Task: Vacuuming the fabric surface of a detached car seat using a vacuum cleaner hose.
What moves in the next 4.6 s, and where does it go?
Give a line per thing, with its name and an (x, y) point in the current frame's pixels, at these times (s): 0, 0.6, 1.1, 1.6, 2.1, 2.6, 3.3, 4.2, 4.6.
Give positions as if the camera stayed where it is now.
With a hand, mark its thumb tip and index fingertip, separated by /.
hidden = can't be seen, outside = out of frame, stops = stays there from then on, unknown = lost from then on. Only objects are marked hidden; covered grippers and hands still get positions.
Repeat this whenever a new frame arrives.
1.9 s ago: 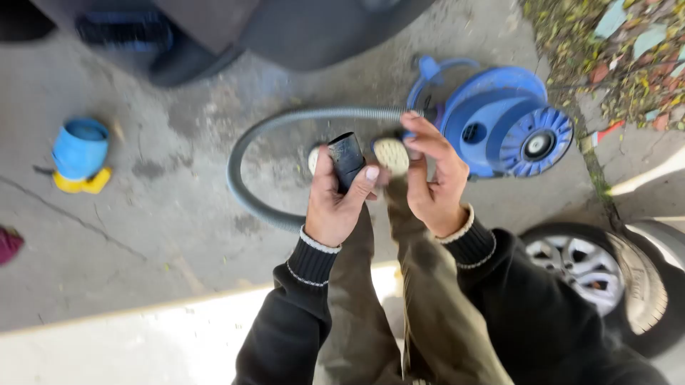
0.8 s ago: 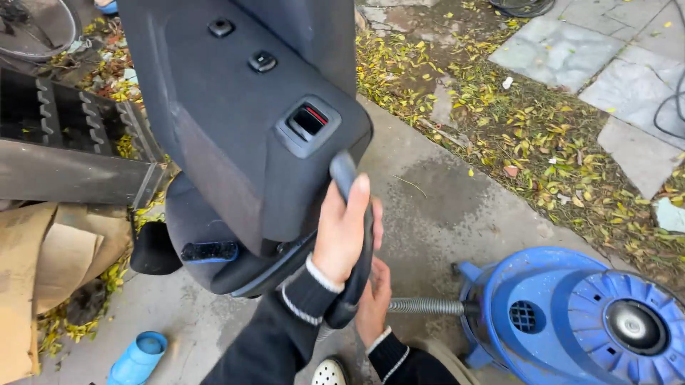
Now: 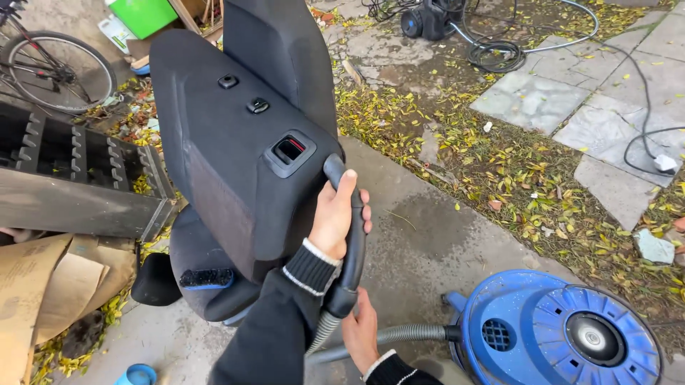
grey vacuum hose with black nozzle: (353, 241) (346, 257) (345, 251) (346, 241) (337, 271) (317, 293) (337, 262) (339, 260) (348, 248)
left hand: (349, 174)/(354, 184) (346, 200)/(348, 206) (349, 189)/(350, 194) (349, 179)/(351, 185) (345, 213)/(347, 213) (326, 241)/(329, 241) (351, 207)/(351, 215) (348, 206)/(346, 208) (353, 200)/(350, 206)
right hand: (345, 306)/(346, 288) (337, 305)/(337, 291) (343, 307)/(340, 293) (346, 317)/(341, 292) (347, 316)/(339, 297) (352, 309)/(346, 289) (334, 313)/(327, 293) (330, 300)/(321, 281) (333, 295)/(326, 278)

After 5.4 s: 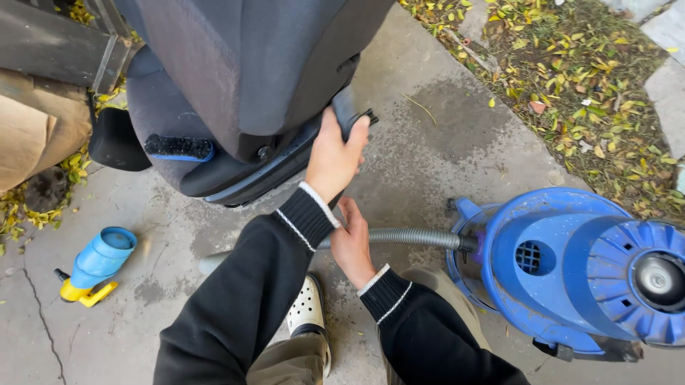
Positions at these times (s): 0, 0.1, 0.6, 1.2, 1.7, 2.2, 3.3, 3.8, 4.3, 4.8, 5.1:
grey vacuum hose with black nozzle: (346, 123) (348, 120) (275, 139) (263, 144) (256, 152) (254, 158) (282, 156) (247, 153) (244, 153) (247, 146) (255, 142)
left hand: (361, 124)/(350, 129) (357, 126)/(344, 132) (293, 137)/(277, 139) (279, 143)/(261, 145) (269, 155)/(250, 154) (268, 163)/(256, 168) (293, 164)/(276, 166) (264, 163)/(248, 175) (258, 152)/(251, 167) (261, 150)/(255, 164) (268, 140)/(264, 157)
right hand: (333, 220)/(324, 197) (335, 220)/(327, 196) (330, 216)/(319, 192) (332, 218)/(319, 194) (333, 221)/(320, 199) (329, 225)/(316, 203) (325, 227)/(311, 207) (327, 226)/(314, 204) stops

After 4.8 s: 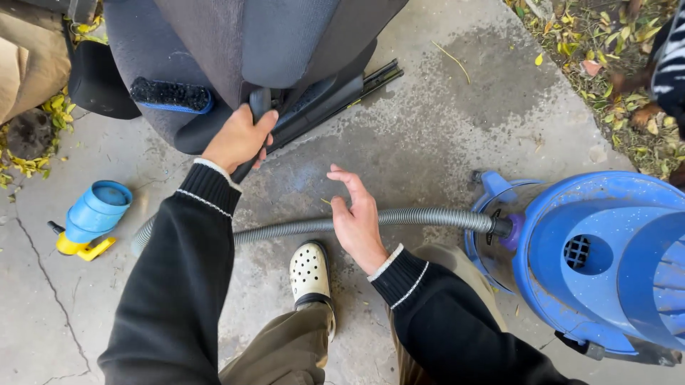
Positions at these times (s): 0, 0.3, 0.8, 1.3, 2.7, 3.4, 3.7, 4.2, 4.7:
grey vacuum hose with black nozzle: (259, 110) (268, 106) (267, 137) (262, 134) (261, 126) (273, 133) (281, 129) (288, 157) (267, 150)
left hand: (274, 115)/(265, 130) (282, 105)/(275, 124) (282, 101)/(281, 120) (282, 102)/(279, 119) (272, 134)/(263, 146) (286, 143)/(270, 152) (298, 135)/(280, 145) (296, 125)/(295, 138) (283, 140)/(277, 159)
right hand: (337, 201)/(326, 175) (338, 202)/(326, 175) (339, 196)/(328, 169) (343, 193)/(333, 166) (348, 197)/(338, 170) (354, 204)/(346, 178) (353, 202)/(344, 175) (347, 198)/(339, 172) (341, 199)/(329, 172)

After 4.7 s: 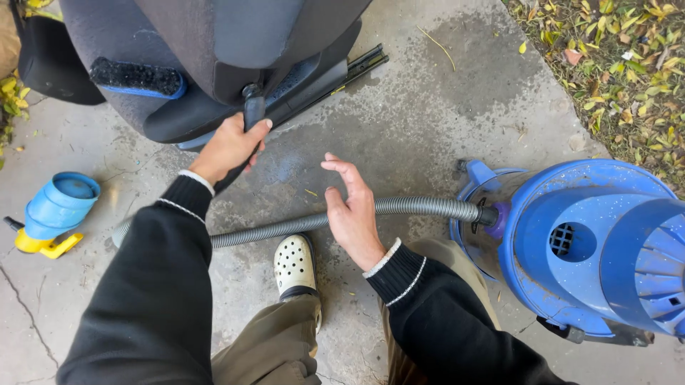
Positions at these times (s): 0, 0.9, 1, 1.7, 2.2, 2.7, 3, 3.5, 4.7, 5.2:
grey vacuum hose with black nozzle: (249, 134) (219, 209) (229, 240) (107, 308) (153, 258) (201, 298) (183, 257) (189, 255) (100, 200) (40, 158)
left hand: (267, 123)/(260, 144) (273, 187)/(257, 175) (293, 242)/(284, 218) (185, 273)/(86, 260) (152, 190)/(142, 171) (222, 198)/(203, 171) (184, 175)/(176, 153) (212, 138)/(179, 97) (109, 76)/(74, 39) (31, 57)/(1, 24)
right hand: (333, 191)/(321, 162) (280, 206)/(293, 168) (266, 195)/(271, 151) unknown

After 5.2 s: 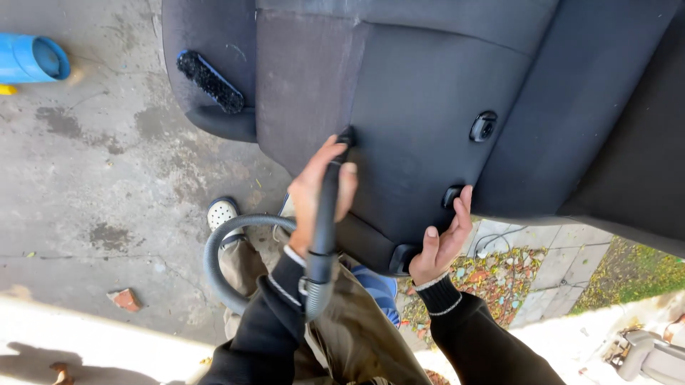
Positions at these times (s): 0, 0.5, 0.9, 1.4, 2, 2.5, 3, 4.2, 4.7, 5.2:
grey vacuum hose with black nozzle: (326, 209) (371, 220) (358, 183) (300, 83) (377, 80) (336, 47) (289, 4) (294, 14) (318, 37) (324, 44)
left hand: (346, 166)/(344, 147) (404, 183)/(403, 163) (393, 135)/(395, 115) (328, 35)/(327, 6) (420, 25)/outside outside outside outside outside outside
right hand: (432, 224)/(455, 198) (415, 189)/(456, 152) (411, 117)/(444, 70) (412, 119)/(445, 69) (411, 121)/(442, 73) (401, 124)/(440, 73) (400, 127)/(443, 74) stops

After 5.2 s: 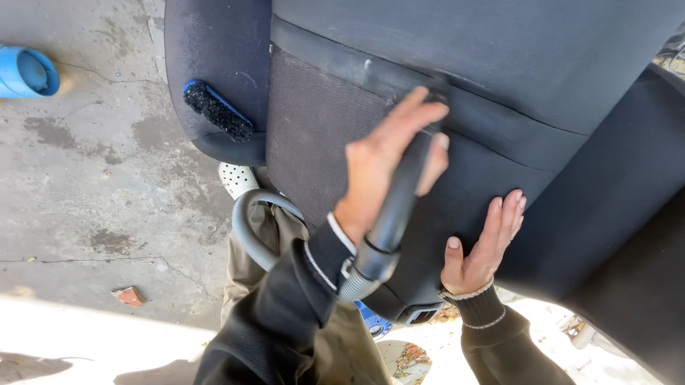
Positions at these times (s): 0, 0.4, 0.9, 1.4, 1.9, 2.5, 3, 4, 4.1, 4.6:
grey vacuum hose with black nozzle: (404, 187) (377, 175) (394, 186) (358, 170) (323, 150) (344, 162) (329, 146) (252, 72) (282, 85) (275, 91)
left hand: (438, 139)/(442, 112) (412, 126)/(406, 96) (424, 149)/(420, 122) (384, 124)/(385, 108) (345, 110)/(328, 89) (371, 125)/(364, 103) (357, 108)/(350, 86) (273, 29)/(252, 5) (304, 40)/(289, 13) (300, 40)/(296, 17)
right hand: (449, 235)/(498, 197) (456, 237)/(499, 201) (459, 238)/(503, 202) (458, 237)/(508, 201) (462, 237)/(505, 202) (461, 233)/(505, 196) (463, 233)/(502, 197) (464, 234)/(502, 193) (460, 235)/(467, 209) (466, 231)/(499, 196)

